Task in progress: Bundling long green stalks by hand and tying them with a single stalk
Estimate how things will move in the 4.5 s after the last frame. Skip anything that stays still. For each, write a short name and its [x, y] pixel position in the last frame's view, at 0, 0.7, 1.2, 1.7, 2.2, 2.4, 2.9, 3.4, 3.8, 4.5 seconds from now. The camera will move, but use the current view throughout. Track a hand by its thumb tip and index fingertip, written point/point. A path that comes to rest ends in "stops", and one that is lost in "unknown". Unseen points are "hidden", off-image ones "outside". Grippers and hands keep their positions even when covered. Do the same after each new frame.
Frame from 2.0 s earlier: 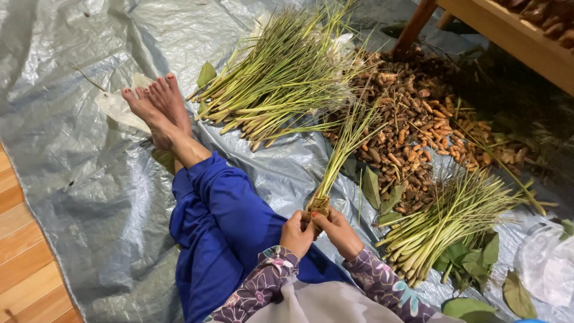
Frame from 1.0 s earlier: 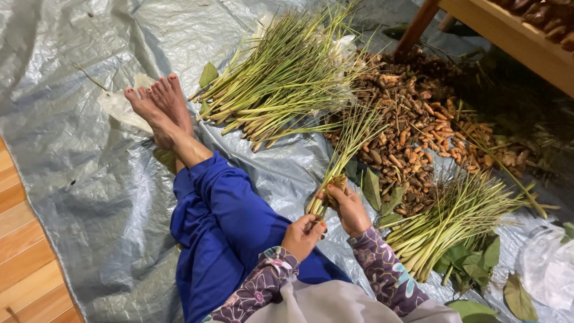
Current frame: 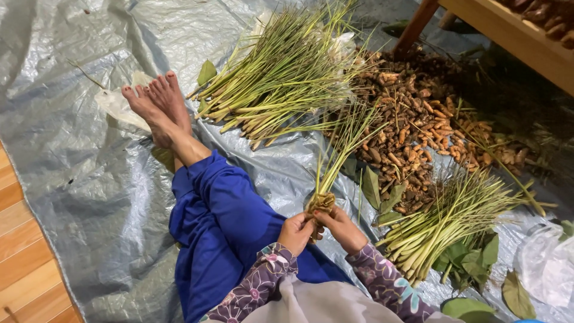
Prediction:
yellow-brown scrubbing cloth: [322, 204] [339, 181] [327, 197] [329, 194] [334, 192] [316, 207] [337, 184] [335, 191] [325, 196] [345, 168]
lemongrass stalk: [320, 184] [335, 183] [315, 180] [328, 183] [318, 176] [324, 178] [337, 182] [328, 178] [331, 177] [337, 180]
right hand: [315, 212]/[313, 211] [329, 181]/[329, 180] [318, 201]/[314, 205] [318, 196]/[315, 193] [345, 183]/[332, 184] [314, 210]/[309, 215] [333, 180]/[327, 180] [341, 184]/[333, 186] [314, 197]/[310, 194] [341, 163]/[335, 163]

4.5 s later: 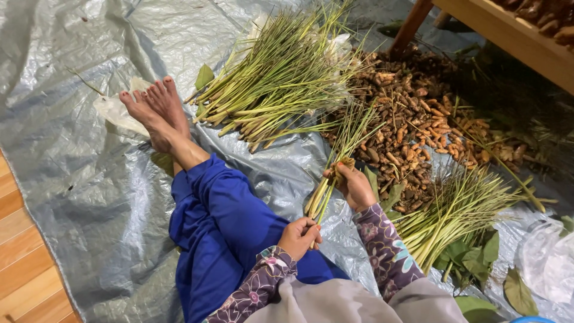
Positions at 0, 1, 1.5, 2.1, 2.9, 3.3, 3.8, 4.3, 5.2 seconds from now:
yellow-brown scrubbing cloth: [343, 168] [321, 209] [329, 202] [349, 207] [400, 216] [429, 220] [353, 203] [369, 202] [325, 209]
lemongrass stalk: [335, 180] [332, 169] [338, 165] [340, 164] hidden hidden hidden hidden hidden
lemongrass stalk: hidden hidden hidden hidden hidden [435, 210] [356, 177] [345, 169] [315, 167]
left hand: [319, 227]/[319, 228] [305, 210]/[310, 205] [303, 210]/[308, 203] [305, 214]/[308, 207] [302, 218]/[304, 210] [306, 218]/[309, 210] [335, 236]/[331, 224] [322, 225]/[322, 220] [317, 218]/[315, 209]
right hand: [339, 163]/[333, 164] [310, 215]/[315, 221] [320, 207]/[322, 210] [338, 207]/[348, 209] [418, 242]/[427, 253] [414, 218]/[418, 225] [342, 203]/[345, 212] [355, 200]/[354, 203] [332, 196]/[320, 198]

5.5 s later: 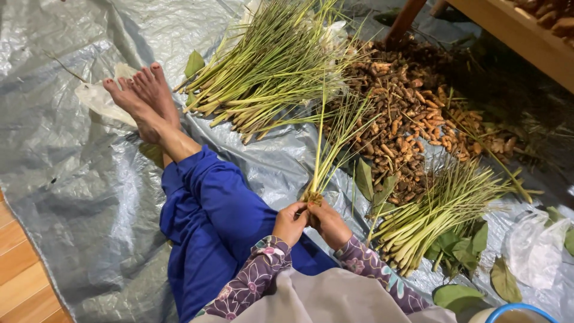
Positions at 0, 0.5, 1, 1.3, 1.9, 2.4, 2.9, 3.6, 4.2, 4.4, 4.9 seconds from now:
yellow-brown scrubbing cloth: [313, 201] [312, 195] [323, 178] [313, 193] [308, 196] [314, 187] [315, 174] [316, 189] [317, 178] [321, 170] [313, 181]
lemongrass stalk: [319, 153] [321, 150] [330, 152] [314, 146] [309, 145] [319, 143] [321, 142] [309, 141] [319, 143] [322, 145] [311, 166]
left hand: [310, 211]/[311, 205] [309, 210]/[311, 205] [311, 217]/[311, 211] [308, 211]/[308, 206] [303, 207]/[305, 202] [309, 212]/[311, 209] [308, 212]/[309, 208] [305, 207]/[305, 202] [310, 218]/[310, 214] [308, 220]/[308, 216] [311, 213]/[313, 212]
right hand: [308, 202]/[306, 208] [303, 195]/[301, 192] [320, 171]/[316, 170] [323, 177]/[303, 181] [302, 209]/[298, 199] [306, 196]/[307, 192] [308, 181]/[308, 178] [299, 194]/[305, 189] [312, 185]/[308, 184] [315, 175]/[313, 176] [307, 186]/[301, 197]

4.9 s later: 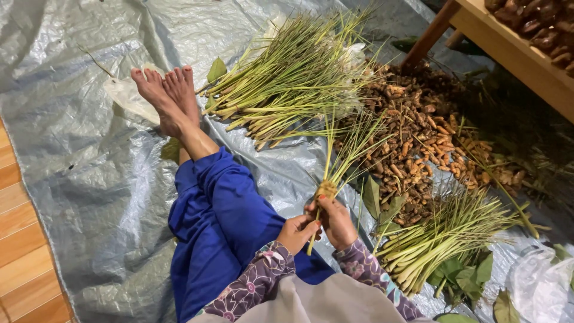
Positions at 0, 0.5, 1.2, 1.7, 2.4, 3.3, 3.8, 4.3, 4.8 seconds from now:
yellow-brown scrubbing cloth: [326, 191] [335, 184] [345, 179] [323, 206] [346, 180] [340, 181] [348, 172] [353, 168] [333, 205]
lemongrass stalk: [326, 177] [335, 180] [333, 180] [328, 179] [338, 186] [330, 198] [335, 198] [337, 198] [323, 194]
left hand: [321, 223]/[322, 222] [321, 229]/[323, 229] [319, 226]/[321, 223] [322, 228]/[323, 225] [324, 235]/[323, 232] [322, 232]/[325, 229] [323, 235]/[325, 233] [325, 237]/[323, 234] [321, 227]/[318, 224]
right hand: [320, 196]/[313, 206] [329, 187]/[327, 190] [345, 178]/[337, 175] [317, 212]/[313, 216] [339, 180]/[335, 181] [333, 182]/[329, 183] [343, 172]/[339, 173] [353, 165]/[346, 166] [345, 202]/[333, 197]

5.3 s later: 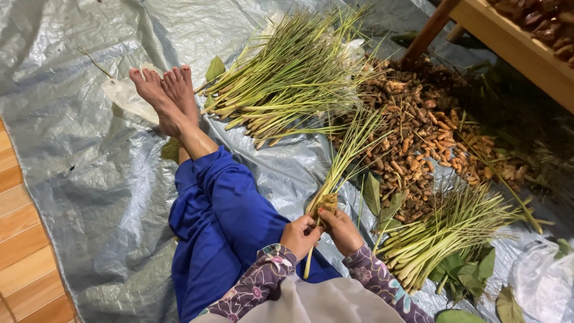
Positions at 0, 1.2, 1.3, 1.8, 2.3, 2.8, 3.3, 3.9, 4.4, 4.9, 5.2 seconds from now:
yellow-brown scrubbing cloth: [326, 205] [361, 174] [359, 175] [323, 208] [335, 187] [356, 168] [332, 199] [327, 206] [340, 185] [353, 175] [327, 207]
lemongrass stalk: [326, 195] [349, 183] [346, 182] [341, 176] [342, 176] [348, 175] [337, 171] [338, 174] [343, 172] [344, 174] [337, 165]
left hand: [322, 229]/[319, 229] [321, 232]/[323, 228] [319, 230]/[322, 225] [317, 223]/[319, 220] [318, 226]/[320, 222] [318, 228]/[318, 222] [316, 221]/[317, 220] [319, 228]/[320, 231] [325, 234]/[318, 241] [324, 234]/[318, 242] [321, 227]/[317, 235]
right hand: [318, 208]/[313, 211] [354, 172]/[348, 171] [355, 174]/[346, 173] [315, 216]/[310, 217] [326, 190]/[320, 192] [349, 170]/[347, 170] [326, 198]/[320, 202] [320, 210]/[307, 215] [335, 186]/[328, 189] [355, 171]/[339, 174] [338, 200]/[321, 197]

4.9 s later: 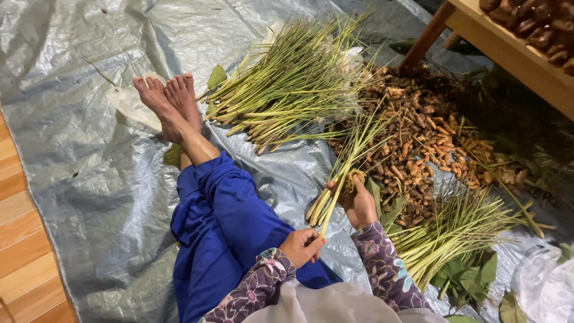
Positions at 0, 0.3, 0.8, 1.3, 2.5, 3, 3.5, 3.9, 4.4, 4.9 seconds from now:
yellow-brown scrubbing cloth: [352, 180] [327, 212] [324, 214] [340, 186] [346, 183] [336, 194] [335, 191] [344, 184] [351, 175] [352, 170]
lemongrass stalk: [343, 179] [337, 170] [336, 170] [342, 177] [335, 196] [324, 213] [321, 216] stops
left hand: [324, 240]/[318, 247] [321, 232]/[318, 240] [321, 237]/[314, 246] [321, 245]/[305, 251] [319, 240]/[318, 253] [315, 226]/[324, 231] [318, 230]/[322, 234] [319, 234]/[322, 239] stops
right hand: [355, 177]/[339, 180] [338, 205]/[322, 203] [322, 215]/[309, 223] [337, 186]/[323, 195] [344, 180]/[331, 185] [336, 192]/[324, 195] [334, 189]/[323, 193] [342, 182]/[333, 182] [348, 172]/[340, 173] [352, 166]/[346, 166]

